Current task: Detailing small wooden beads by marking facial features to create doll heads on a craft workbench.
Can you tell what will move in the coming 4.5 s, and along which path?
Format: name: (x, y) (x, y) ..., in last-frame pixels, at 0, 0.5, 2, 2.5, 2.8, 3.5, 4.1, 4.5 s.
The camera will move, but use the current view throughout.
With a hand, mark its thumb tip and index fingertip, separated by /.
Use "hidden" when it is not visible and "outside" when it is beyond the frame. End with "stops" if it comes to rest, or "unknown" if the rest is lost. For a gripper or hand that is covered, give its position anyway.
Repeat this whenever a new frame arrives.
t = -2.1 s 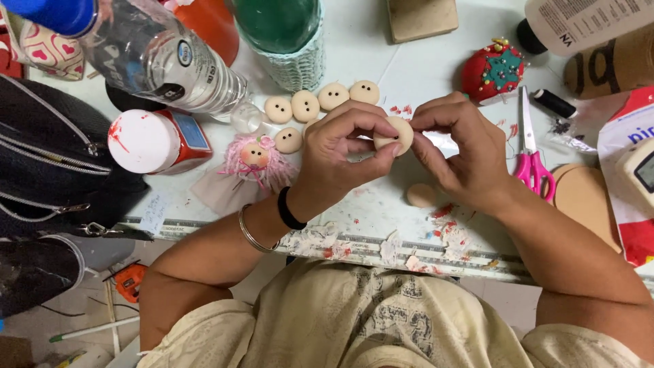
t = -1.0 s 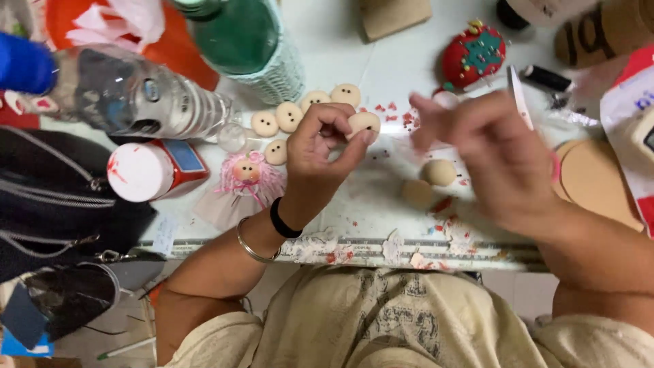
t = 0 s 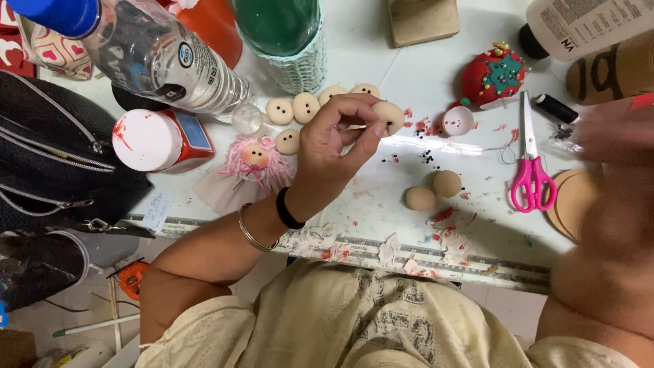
beige doll head with black eyes: (386, 118) (387, 127) (398, 137) (397, 146) (402, 154) (401, 151) (405, 172) (404, 162)
sewing needle with black thread: hidden (403, 129) hidden hidden hidden (431, 124) hidden hidden
left hand: (380, 130)/(374, 122) (384, 137)/(370, 133) (398, 147)/(388, 125) (393, 155)/(388, 129) (396, 158)/(400, 135) (401, 158)/(408, 141) (403, 178)/(418, 162) (397, 164)/(418, 146)
right hand: (561, 129)/(549, 140) (423, 128)/(416, 121) (409, 165)/(407, 153) (426, 128)/(408, 134) (422, 153)/(414, 149) (447, 120)/(443, 122) (566, 91)/(563, 126) (618, 33)/(612, 34)

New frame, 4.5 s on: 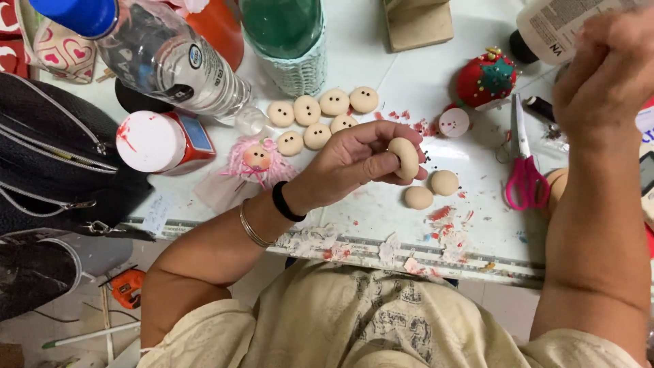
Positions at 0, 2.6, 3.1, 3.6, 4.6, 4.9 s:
beige doll head with black eyes: (404, 158) hidden (106, 209) (541, 121) (524, 101) (534, 112)
left hand: (397, 160)/(417, 143) (203, 339)/(252, 266) (104, 198)/(115, 203) (529, 137)/(535, 85) (540, 110)/(539, 77) (546, 121)/(549, 96)
right hand: (600, 37)/(595, 38) (423, 155)/(420, 164) (273, 257)/(250, 282) outside (548, 78)/(540, 76) (565, 84)/(553, 87)

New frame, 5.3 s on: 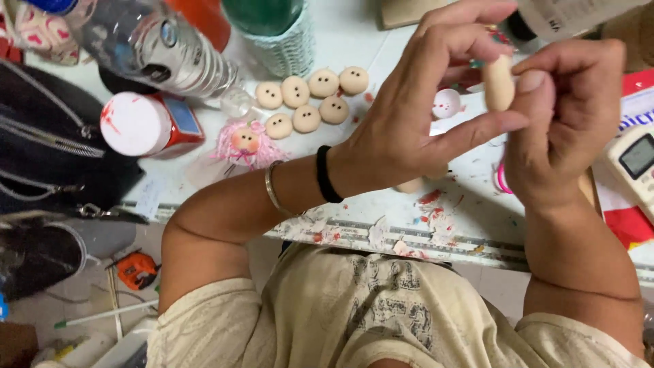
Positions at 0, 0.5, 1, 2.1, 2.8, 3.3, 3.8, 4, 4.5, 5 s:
beige doll head with black eyes: (499, 83) (504, 59) (498, 65) (489, 77) (491, 77) (490, 81) (495, 82) (495, 86) (499, 88) (457, 41)
sewing needle with black thread: hidden hidden (628, 60) (514, 99) (522, 102) (517, 103) (521, 110) (521, 112) (523, 120) (501, 135)
left hand: (510, 117)/(496, 58) (500, 86)/(512, 32) (488, 85)/(487, 40) (489, 108)/(459, 58) (489, 104)/(458, 52) (491, 108)/(461, 54) (496, 110)/(462, 46) (490, 113)/(458, 49) (487, 109)/(471, 51) (457, 61)/outside
right hand: (544, 69)/(532, 70) (531, 87)/(524, 84) outside (557, 87)/(543, 74) (580, 97)/(542, 78) (575, 92)/(536, 84) (543, 93)/(516, 89) (519, 113)/(534, 87) (527, 166)/(499, 142) (419, 260)/(422, 250)

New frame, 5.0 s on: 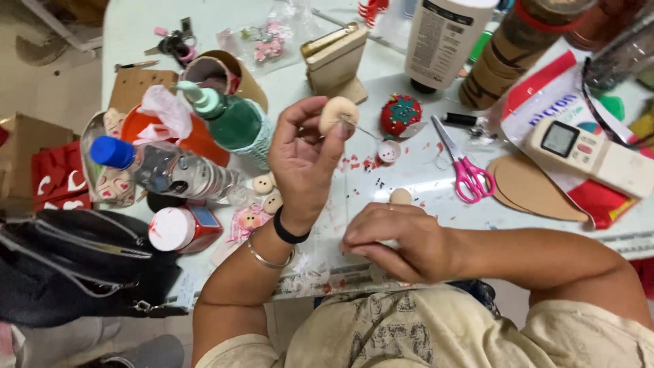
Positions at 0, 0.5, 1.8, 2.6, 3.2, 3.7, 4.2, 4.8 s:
beige doll head with black eyes: (338, 117) (349, 125) (353, 133) (333, 128) (322, 127) (343, 133) (375, 149) (374, 139)
sewing needle with black thread: (371, 156) (367, 167) (394, 118) hidden hidden hidden hidden hidden
left hand: (340, 126)/(321, 100) (354, 140)/(334, 117) (360, 146)/(340, 122) (337, 138)/(323, 116) (323, 133)/(315, 120) (346, 144)/(328, 137) (386, 165)/(370, 144) (360, 149)/(364, 125)
right hand: (356, 250)/(348, 238) (370, 166)/(407, 152) (399, 123)/(405, 82) unknown

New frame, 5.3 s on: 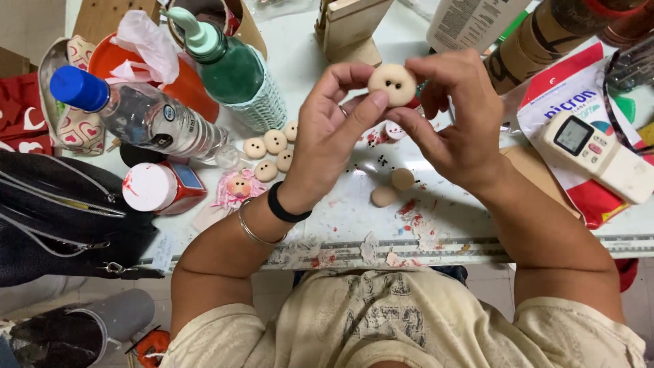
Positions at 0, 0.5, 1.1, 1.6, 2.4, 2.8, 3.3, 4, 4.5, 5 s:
beige doll head with black eyes: (392, 85) (394, 101) (393, 105) (395, 95) (391, 143) (393, 178) (378, 166) (368, 152) (369, 156) (352, 143)
pink-handled scissors: (447, 161) (447, 161) (447, 161) (447, 161) (447, 161) (447, 161) (470, 146) (383, 213) (355, 238) (408, 197)
left hand: (379, 99)/(375, 76) (394, 110)/(396, 98) (389, 105)/(400, 101) (390, 106)/(401, 75) (403, 148)/(402, 146) (397, 183)/(392, 178) (379, 173)/(387, 156) (371, 156)/(371, 148) (368, 161)/(371, 156) (352, 147)/(355, 140)
right hand: (389, 106)/(414, 68) (391, 113)/(402, 76) (395, 109)/(395, 88) (401, 96)/(400, 73) (429, 79)/(433, 84) (453, 89)/(458, 79) (468, 168)/(489, 144) (397, 204)/(392, 195) (367, 213)/(346, 233) (409, 245)/(407, 203)

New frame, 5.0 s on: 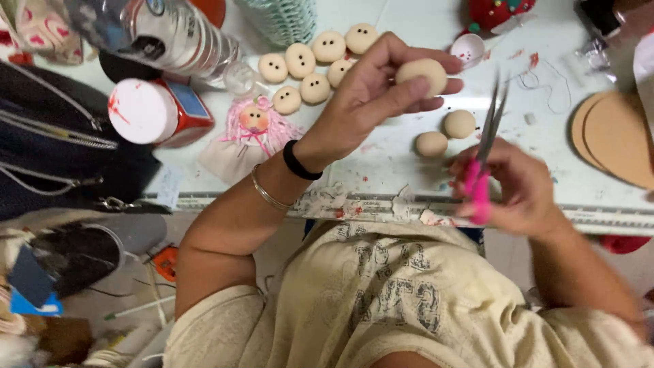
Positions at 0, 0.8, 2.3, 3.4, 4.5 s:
beige doll head with black eyes: (421, 78) (437, 122) (444, 129) (448, 149) (449, 108)
pink-handled scissors: (480, 160) (518, 161) (483, 159) (482, 160) (596, 121)
left hand: (422, 83)/(423, 74) (436, 130)/(440, 123) (438, 141)/(441, 107) (443, 152)/(454, 130) (445, 116)/(440, 104)
right hand: (458, 214)/(466, 164) (517, 223)/(506, 163) (495, 211)/(474, 162) (495, 194)/(479, 156) (450, 140)/(463, 75)

